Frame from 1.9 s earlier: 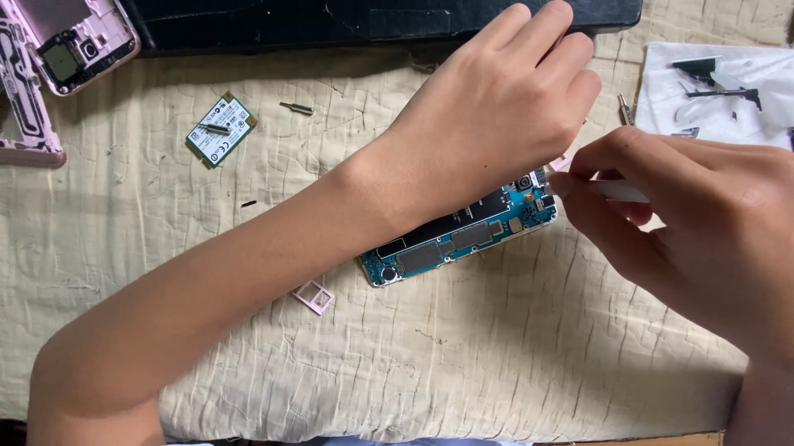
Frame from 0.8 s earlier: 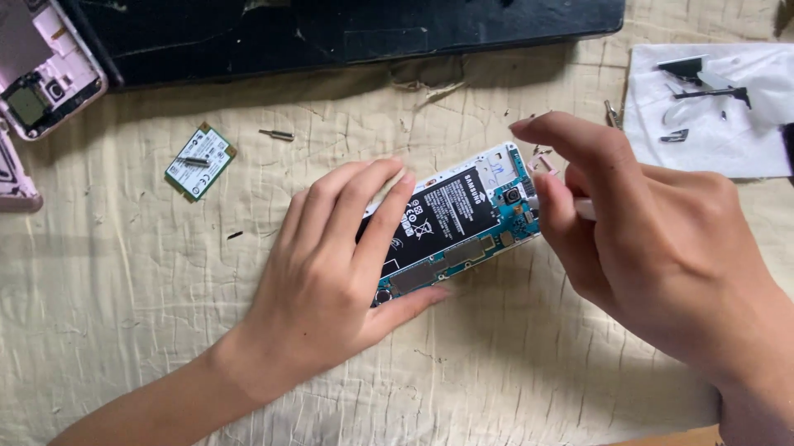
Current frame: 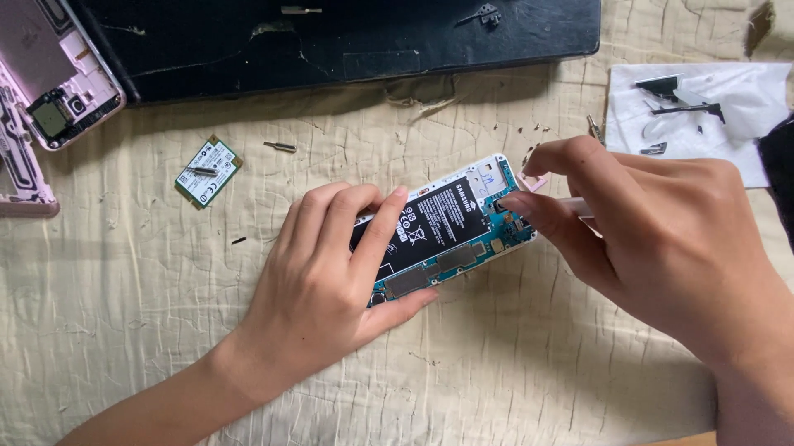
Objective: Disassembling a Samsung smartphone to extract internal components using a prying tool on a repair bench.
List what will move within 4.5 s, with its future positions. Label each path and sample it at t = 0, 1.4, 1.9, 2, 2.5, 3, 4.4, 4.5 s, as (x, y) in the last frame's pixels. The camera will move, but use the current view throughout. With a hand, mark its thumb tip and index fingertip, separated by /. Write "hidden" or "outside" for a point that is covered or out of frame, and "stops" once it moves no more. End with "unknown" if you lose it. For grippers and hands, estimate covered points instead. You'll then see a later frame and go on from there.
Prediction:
white precision screwdriver: (581, 207) (575, 211) (582, 214) (579, 213) (549, 214) hidden (531, 209) (526, 209)
right hand: (518, 203)/(545, 179) (530, 210)/(528, 148) (536, 199)/(551, 173) (531, 206)/(545, 171) (543, 207)/(522, 195) (535, 199)/(527, 178) (539, 196)/(523, 177) (538, 202)/(508, 166)

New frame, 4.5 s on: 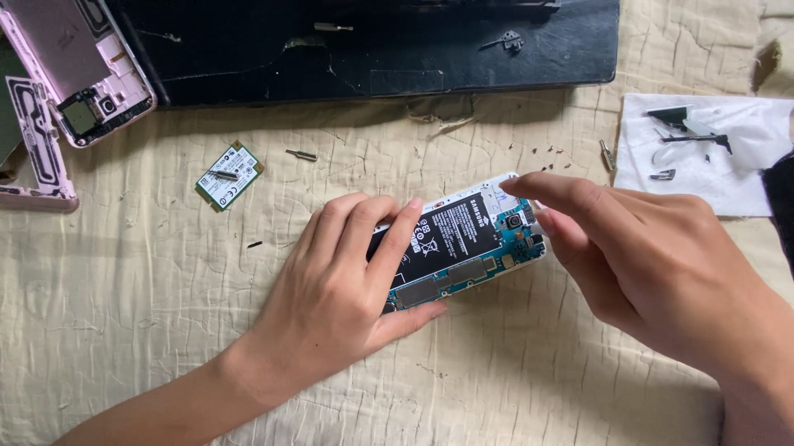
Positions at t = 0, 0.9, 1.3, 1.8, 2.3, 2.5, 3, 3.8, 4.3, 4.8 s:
opened Samsung phone chassis with battery: (448, 244) (446, 248) (445, 246) (445, 245) (445, 244) (443, 244) (444, 244) (442, 246) (442, 246) (460, 264)
white precision screwdriver: (540, 229) (583, 234) (573, 235) (573, 239) (574, 243) (565, 240) (564, 241) (672, 222) (657, 157) (684, 181)
left hand: (446, 307)/(412, 206) (444, 308)/(411, 205) (443, 308)/(412, 205) (443, 310)/(412, 206) (442, 306)/(414, 206) (441, 304)/(415, 211) (442, 303)/(415, 211) (444, 302)/(413, 211) (440, 306)/(414, 212) (521, 245)/(507, 224)
right hand: (552, 223)/(524, 187) (534, 229)/(555, 208) (528, 238)/(548, 211) (541, 228)/(538, 212) (544, 239)/(543, 214) (544, 237)/(543, 220) (538, 236)/(541, 219) (620, 235)/(640, 215) (606, 154)/(641, 161) (631, 162)/(667, 178)

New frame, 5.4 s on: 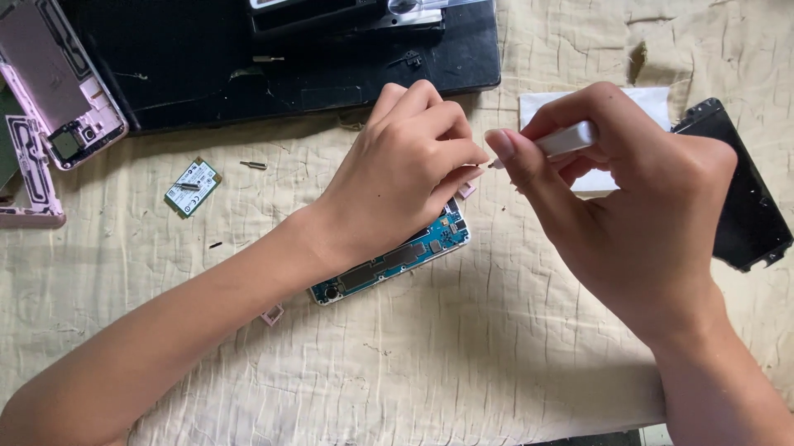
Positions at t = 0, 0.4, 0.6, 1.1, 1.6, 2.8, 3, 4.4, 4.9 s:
opened Samsung phone chassis with battery: (385, 245) (385, 245) (378, 232) (376, 235) (371, 251) (371, 263) (372, 263) (375, 262) (361, 262)
blue phone motherboard: (417, 249) (417, 249) (416, 246) (418, 254) (410, 282) (408, 297) (409, 297) hidden (387, 304)
white precision screwdriver: (547, 145) (555, 156) (529, 160) hidden hidden (484, 236) (490, 229) hidden hidden
left hand: (478, 168)/(472, 172) (423, 193)/(415, 177) (401, 270)/(370, 182) (388, 279)/(360, 197) (370, 297)/(348, 213) (376, 302)/(362, 223) (377, 298)/(362, 223) (374, 314)/(352, 264) (346, 327)/(324, 293)
right hand: (501, 130)/(542, 147) (521, 126)/(550, 164) (507, 159)/(529, 182) (468, 241)/(454, 200) (447, 287)/(447, 233) (435, 238)/(446, 223) (439, 242)/(449, 244) unknown

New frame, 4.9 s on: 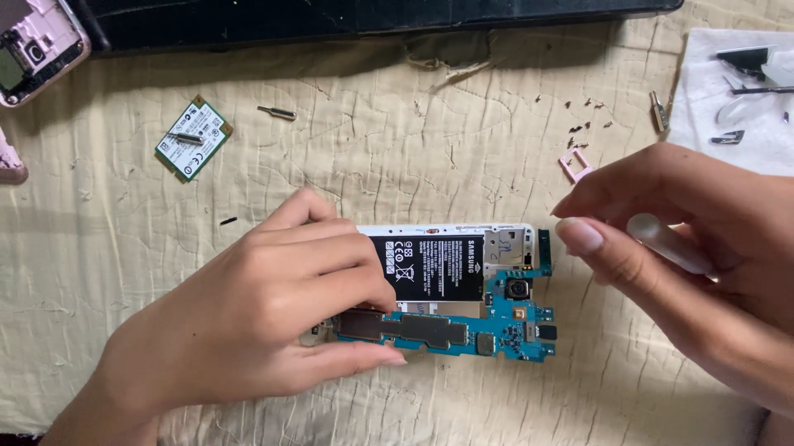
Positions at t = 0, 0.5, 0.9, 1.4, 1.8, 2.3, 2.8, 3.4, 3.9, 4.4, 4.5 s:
opened Samsung phone chassis with battery: (428, 279) (422, 284) (415, 284) (403, 284) (402, 283) (399, 284) (382, 280) (379, 278) (392, 275) stops
blue phone motherboard: (459, 334) (457, 333) (456, 329) (475, 324) (470, 324) (478, 325) (484, 317) (434, 313) (444, 307) (460, 300) (459, 298)
white precision screwdriver: hidden (624, 256) (610, 257) (613, 232) (609, 243) (611, 238) (606, 251) (698, 297) hidden hidden hidden
left hand: (407, 365)/(377, 319) (393, 353)/(364, 321) (340, 371)/(354, 303) (305, 361)/(325, 245) (305, 354)/(322, 249) (298, 349)/(305, 275) (283, 325)/(296, 284) (286, 323)/(293, 280) (301, 328)/(299, 269) (315, 342)/(320, 234) (315, 326)/(330, 233)

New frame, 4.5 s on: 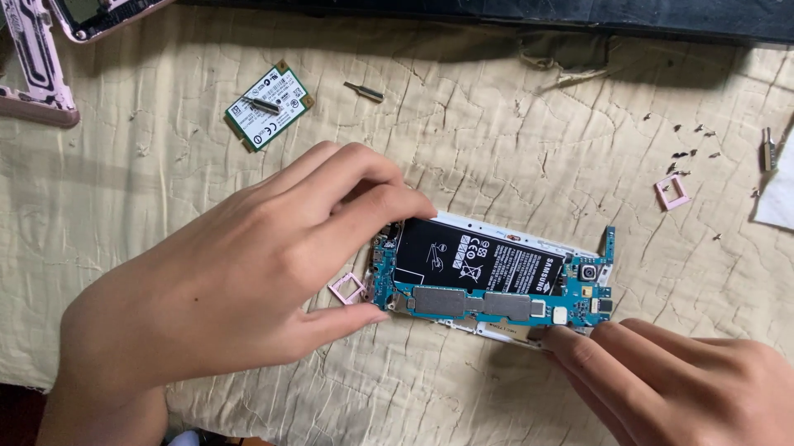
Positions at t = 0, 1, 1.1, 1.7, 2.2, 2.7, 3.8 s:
opened Samsung phone chassis with battery: (481, 280) (487, 283) (487, 284) (500, 279) (500, 283) (503, 286) (497, 281)
blue phone motherboard: (537, 310) (532, 311) (533, 313) (555, 299) (556, 302) (557, 306) (550, 308)
white precision screwdriver: hidden hidden hidden (790, 366) (736, 400) (641, 382) (677, 413)
left hand: (382, 318)/(422, 223) (481, 273)/(487, 263) (475, 283)/(484, 268) (488, 342)/(471, 250) (485, 348)/(465, 258) (487, 354)/(468, 260) (508, 341)/(472, 293)
right hand: (560, 349)/(566, 338) (517, 327)/(526, 340) (529, 343)/(519, 338) (703, 321)/(672, 302) (710, 430)/(713, 418) (651, 435)/(619, 399) (565, 376)/(596, 369)

